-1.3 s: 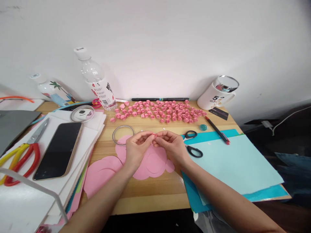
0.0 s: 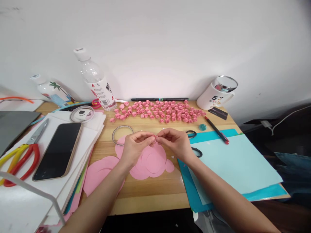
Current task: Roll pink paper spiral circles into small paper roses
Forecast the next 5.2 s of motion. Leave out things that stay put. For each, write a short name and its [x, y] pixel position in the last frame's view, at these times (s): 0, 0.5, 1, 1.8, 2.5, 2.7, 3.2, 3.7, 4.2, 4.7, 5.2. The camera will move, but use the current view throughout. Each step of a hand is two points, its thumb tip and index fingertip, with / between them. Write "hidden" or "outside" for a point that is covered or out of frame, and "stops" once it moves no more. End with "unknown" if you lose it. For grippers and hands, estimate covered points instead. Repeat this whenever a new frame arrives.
small pink paper rose: [155, 138] [155, 136] [155, 136] [155, 136] [155, 137] [154, 137] [154, 137] [154, 137] [155, 136] [155, 136] [128, 124]
left hand: [155, 138]/[153, 136] [155, 137]/[152, 135] [155, 137]/[153, 134] [155, 137]/[153, 134] [155, 140]/[153, 129] [155, 140]/[153, 130] [155, 141]/[154, 130] [154, 140]/[151, 128] [156, 140]/[156, 135] [155, 140]/[157, 135] [130, 126]/[131, 121]
right hand: [157, 140]/[158, 138] [158, 137]/[160, 136] [156, 139]/[156, 137] [158, 138]/[155, 136] [157, 138]/[158, 136] [156, 139]/[157, 138] [156, 139]/[156, 138] [156, 140]/[155, 138] [157, 138]/[158, 134] [156, 139]/[156, 136] [148, 139]/[144, 137]

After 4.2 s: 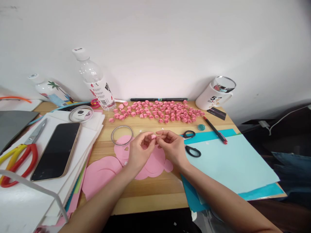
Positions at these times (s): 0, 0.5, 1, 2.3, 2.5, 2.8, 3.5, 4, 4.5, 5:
small pink paper rose: [154, 136] [154, 137] [127, 124] [126, 125] [125, 125] [121, 125] stops
thin roll of tape: [121, 135] [121, 135] hidden [135, 135] [134, 134] stops
black-handled scissors: [188, 143] [188, 143] [188, 143] [188, 143] [188, 143] [187, 143] [183, 143] [182, 139] [149, 145] [146, 140]
left hand: [155, 140]/[155, 135] [154, 140]/[156, 135] [129, 126]/[130, 121] [127, 126]/[128, 122] [126, 126]/[127, 121] [123, 125]/[123, 120] stops
right hand: [156, 138]/[157, 134] [155, 139]/[155, 137] [147, 139]/[143, 137] [137, 139]/[142, 131] [138, 141]/[139, 134] [172, 139]/[160, 130] [195, 146]/[182, 137] [185, 146]/[179, 131] [149, 155]/[145, 139] [145, 147]/[142, 141]

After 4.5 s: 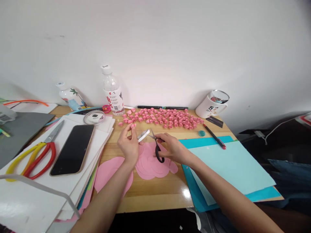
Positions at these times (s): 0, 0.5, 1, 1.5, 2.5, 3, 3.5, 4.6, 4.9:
small pink paper rose: [133, 126] [132, 126] [133, 126] [133, 127] [140, 129] [146, 130] stops
black-handled scissors: [157, 146] [154, 141] [156, 138] [158, 139] [177, 142] [171, 139] stops
left hand: [134, 127]/[133, 124] [134, 127]/[133, 124] [133, 127]/[133, 124] [134, 128]/[135, 125] [140, 130]/[142, 128] [145, 132]/[148, 130] stops
right hand: [157, 154]/[153, 140] [153, 147]/[150, 142] [160, 143]/[154, 141] [165, 142]/[158, 142] [177, 136]/[172, 138] [167, 139]/[169, 141] [168, 139]/[168, 141] stops

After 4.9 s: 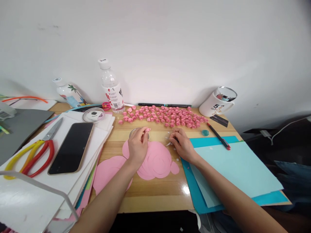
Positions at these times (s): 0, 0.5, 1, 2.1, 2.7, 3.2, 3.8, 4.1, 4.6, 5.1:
small pink paper rose: [148, 130] [160, 136] [160, 139] [163, 139] [162, 136] [158, 133] stops
left hand: [147, 132]/[150, 130] [160, 138]/[163, 138] [160, 139]/[163, 140] [162, 140]/[166, 141] [161, 137]/[166, 137] [158, 134]/[160, 132] [162, 136]/[162, 133] stops
right hand: [171, 137]/[172, 141] [170, 139]/[172, 144] [169, 139]/[171, 144] [167, 138]/[167, 140] [168, 137]/[167, 140] [168, 134]/[168, 137] [163, 135]/[163, 137] [164, 135]/[164, 136] [163, 138]/[166, 131] [164, 136]/[164, 136]

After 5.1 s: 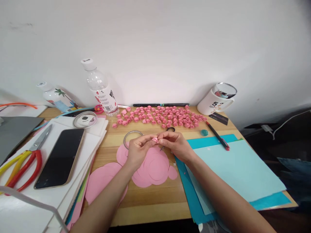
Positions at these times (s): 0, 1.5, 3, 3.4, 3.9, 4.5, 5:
small pink paper rose: [155, 139] [155, 138] [152, 140] [153, 138] [154, 126] [140, 125] [137, 125]
left hand: [158, 140]/[157, 138] [157, 140]/[158, 139] [153, 139]/[154, 141] [151, 138]/[153, 138] [139, 138]/[146, 135] [137, 140]/[140, 131] [138, 141]/[141, 136]
right hand: [159, 142]/[159, 140] [159, 140]/[158, 141] [154, 143]/[152, 140] [156, 140]/[155, 137] [158, 127]/[154, 129] [143, 125]/[139, 128] [145, 118]/[147, 119]

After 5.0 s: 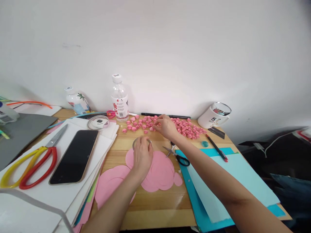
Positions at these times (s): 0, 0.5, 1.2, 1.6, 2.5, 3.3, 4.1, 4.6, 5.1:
small pink paper rose: hidden hidden hidden [150, 127] [165, 142] [164, 141] [162, 145] stops
left hand: [148, 146]/[150, 141] [148, 145]/[150, 140] [147, 145]/[150, 139] [145, 140]/[147, 136] [165, 143]/[162, 142] [166, 143]/[165, 143] [163, 144]/[163, 147] stops
right hand: [154, 125]/[155, 127] [151, 128]/[151, 130] [157, 127]/[154, 129] [151, 129]/[150, 131] [168, 146]/[165, 142] [167, 144]/[167, 143] [167, 148]/[163, 150] [166, 147]/[164, 149] [164, 147]/[163, 149]

